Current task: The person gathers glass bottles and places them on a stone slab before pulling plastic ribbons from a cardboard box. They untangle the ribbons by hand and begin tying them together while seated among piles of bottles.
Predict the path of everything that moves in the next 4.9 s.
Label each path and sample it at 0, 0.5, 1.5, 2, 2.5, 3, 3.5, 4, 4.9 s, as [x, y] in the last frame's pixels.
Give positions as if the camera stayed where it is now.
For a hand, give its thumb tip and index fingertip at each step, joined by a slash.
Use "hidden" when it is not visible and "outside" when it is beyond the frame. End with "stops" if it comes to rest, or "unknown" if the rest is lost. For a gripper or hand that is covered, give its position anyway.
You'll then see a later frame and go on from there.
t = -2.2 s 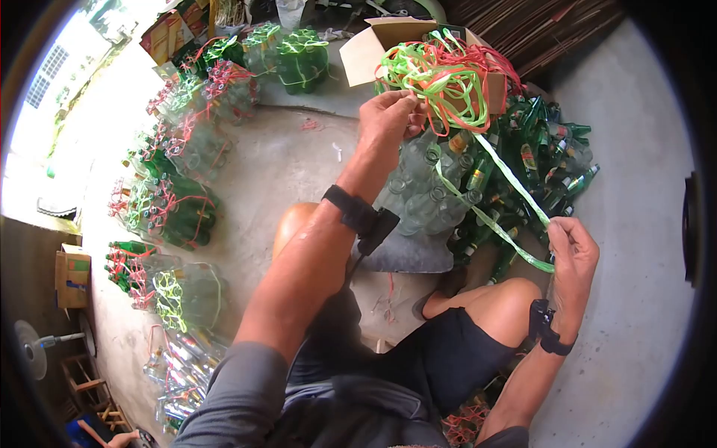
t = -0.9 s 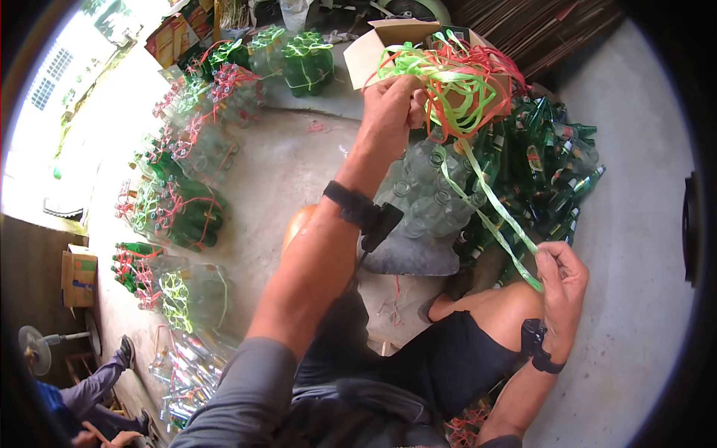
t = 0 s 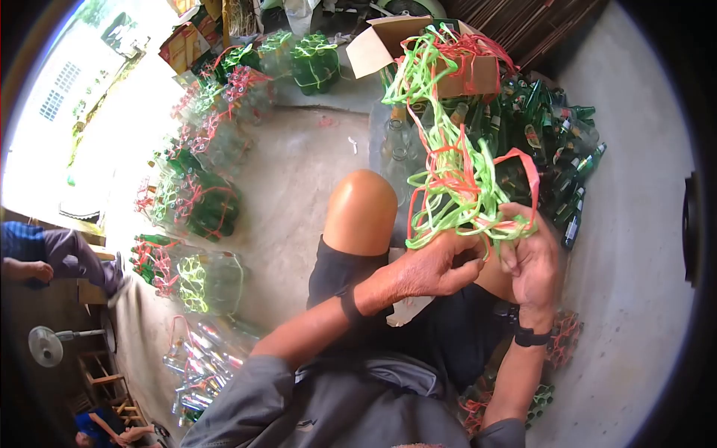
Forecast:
tangle of green and red plastic ribbons: [457, 179] [445, 203] [440, 250] [403, 268] [359, 299] [397, 283] [387, 282] [389, 282] [415, 284]
left hand: [478, 264]/[476, 264] [470, 303]/[477, 295] [413, 96]/[426, 101] [261, 163]/[298, 137] [292, 297]/[247, 277] [315, 241]/[322, 227] [315, 242]/[319, 226] [312, 287]/[302, 293] [421, 268]/[432, 255]
right hand: [530, 229]/[507, 206] [489, 263]/[486, 246] [479, 356]/[475, 336] [498, 348]/[493, 330] [509, 362]/[507, 345] [505, 314]/[506, 279] [562, 287]/[557, 273] [584, 337]/[580, 326] [534, 364]/[529, 363]

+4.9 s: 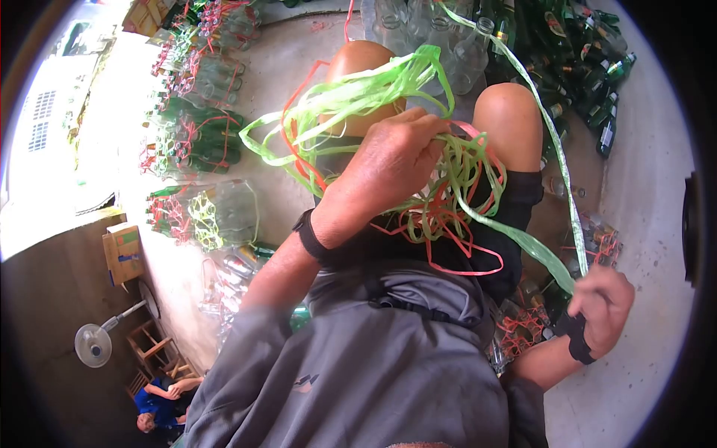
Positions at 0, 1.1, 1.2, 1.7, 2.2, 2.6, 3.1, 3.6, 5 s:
tangle of green and red plastic ribbons: [431, 168] [440, 149] [439, 148] [445, 158] [445, 158] [443, 162] [438, 162] [438, 165] [447, 156]
left hand: [438, 148]/[450, 131] [454, 129]/[465, 120] [458, 128]/[467, 118] [448, 131]/[438, 136] [435, 125]/[441, 110] [446, 123]/[448, 112] [437, 121]/[441, 110] [428, 121]/[435, 108] [447, 147]/[472, 135]
right hand: [587, 289]/[582, 287] [481, 170]/[486, 159] [470, 165]/[475, 156] [518, 171]/[499, 160] [506, 181]/[503, 158] [478, 189]/[489, 176] [499, 189]/[494, 186] [562, 214]/[549, 205] [466, 175]/[465, 161]

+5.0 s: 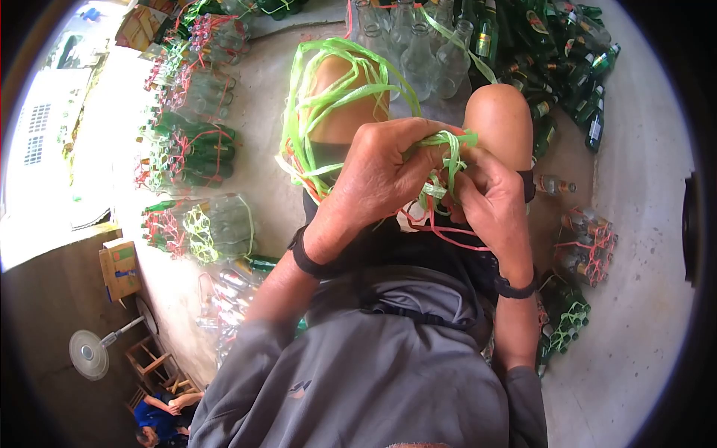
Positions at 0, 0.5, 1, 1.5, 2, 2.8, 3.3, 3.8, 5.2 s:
tangle of green and red plastic ribbons: [431, 157] [427, 164] [423, 166] [415, 169] [419, 165] [418, 165] [395, 149] [384, 150] [378, 161]
left hand: [430, 147]/[454, 134] [420, 145]/[439, 136] [428, 135]/[449, 136] [419, 140]/[446, 137] [420, 139]/[437, 142] [426, 142]/[430, 125] [377, 94]/[387, 86] [348, 85]/[360, 72] [301, 121]/[317, 107]
right hand: [452, 174]/[450, 161] [485, 183]/[485, 185] [518, 163]/[500, 167] [510, 156]/[498, 160] [511, 171]/[520, 156] [421, 232]/[427, 233] [444, 370]/[439, 361] [458, 342]/[465, 315] [549, 190]/[547, 193]

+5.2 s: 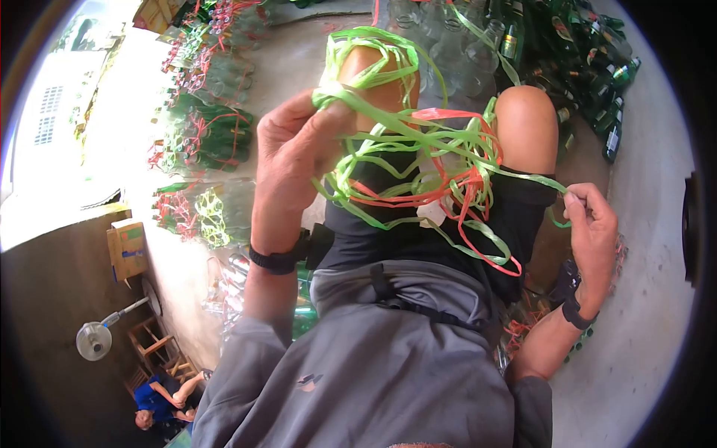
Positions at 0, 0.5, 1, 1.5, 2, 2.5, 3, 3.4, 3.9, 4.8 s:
tangle of green and red plastic ribbons: [409, 151] [432, 151] [442, 152] [443, 157] [455, 170] [468, 189] [420, 142] [430, 141] [422, 143] [410, 148]
left hand: [336, 103]/[351, 91] [323, 101]/[339, 84] [398, 92]/[411, 101] [407, 83]/[419, 80] [406, 79]/[415, 77] [455, 135]/[492, 100] [498, 188]/[511, 183] [507, 194]/[513, 192] [503, 182]/[508, 180] [505, 164]/[504, 159]
right hand: [571, 195]/[569, 198] [605, 222]/[602, 223] [515, 298]/[518, 287] [537, 393]/[524, 406] [566, 399]/[564, 407] [566, 357]/[564, 364] [560, 367]/[557, 374] [559, 393]/[553, 401] [588, 360]/[584, 368] [494, 189]/[495, 190]

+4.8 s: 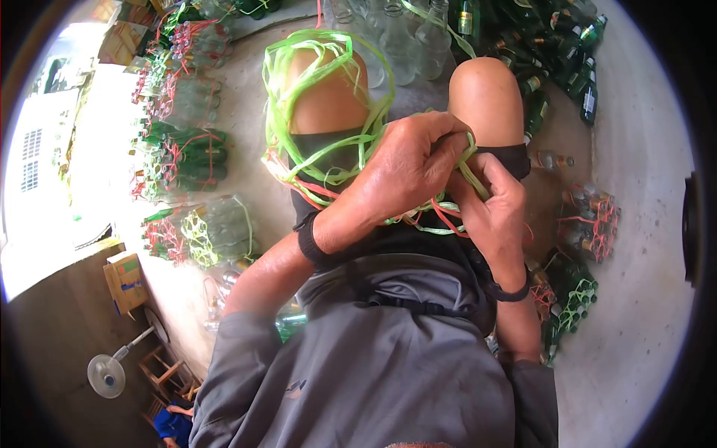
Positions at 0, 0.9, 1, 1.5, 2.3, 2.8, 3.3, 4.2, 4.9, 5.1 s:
tangle of green and red plastic ribbons: [358, 143] [355, 142] [355, 142] [357, 143] [424, 185] [415, 157] [396, 150] [395, 155] [396, 167] [397, 172]
left hand: [459, 141]/[459, 136] [455, 159]/[449, 153] [456, 157]/[448, 155] [451, 163]/[447, 169] [429, 164]/[439, 141] [450, 201]/[439, 172] [448, 202]/[459, 190] [448, 214]/[449, 198] [410, 198]/[417, 183] [412, 209]/[418, 195]
right hand: [453, 170]/[455, 170] [454, 190]/[460, 188] [459, 189]/[464, 186] [474, 182]/[466, 181] [598, 240]/[583, 212] [599, 223]/[579, 195] [556, 225]/[544, 207] [458, 192]/[453, 199] [495, 186]/[495, 195] [504, 192]/[498, 197]

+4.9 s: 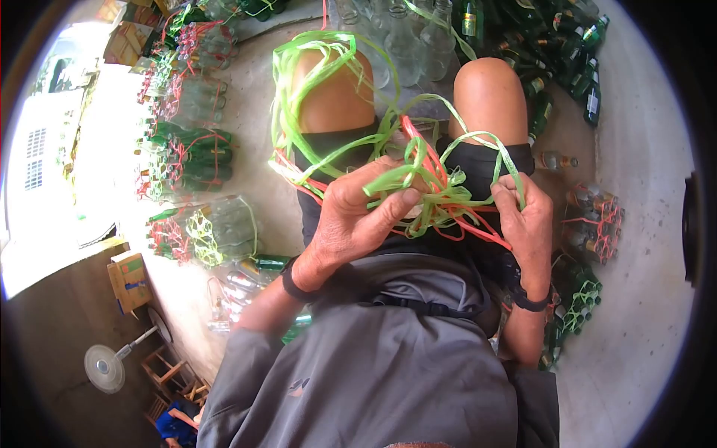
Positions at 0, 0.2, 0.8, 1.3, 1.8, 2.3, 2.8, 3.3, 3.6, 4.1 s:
tangle of green and red plastic ribbons: [403, 166] [404, 170] [408, 188] [408, 199] [404, 196] [403, 190] [416, 182] [428, 185] [431, 177] [430, 176]
left hand: [417, 196]/[424, 181] [419, 206]/[425, 192] [455, 291]/[455, 279] [455, 317]/[461, 307] [456, 311]/[462, 297] [455, 291]/[461, 279] [437, 243]/[450, 228] [437, 201]/[438, 194] [432, 179]/[439, 173] [422, 148]/[430, 158]
right hand: [501, 185]/[501, 194] [510, 190]/[503, 195] [495, 129]/[475, 153] [442, 118]/[453, 140] [428, 133]/[446, 143] [484, 144]/[477, 145] [653, 221]/[618, 200] [669, 239]/[644, 213] [654, 201]/[640, 185] [599, 180]/[604, 163]

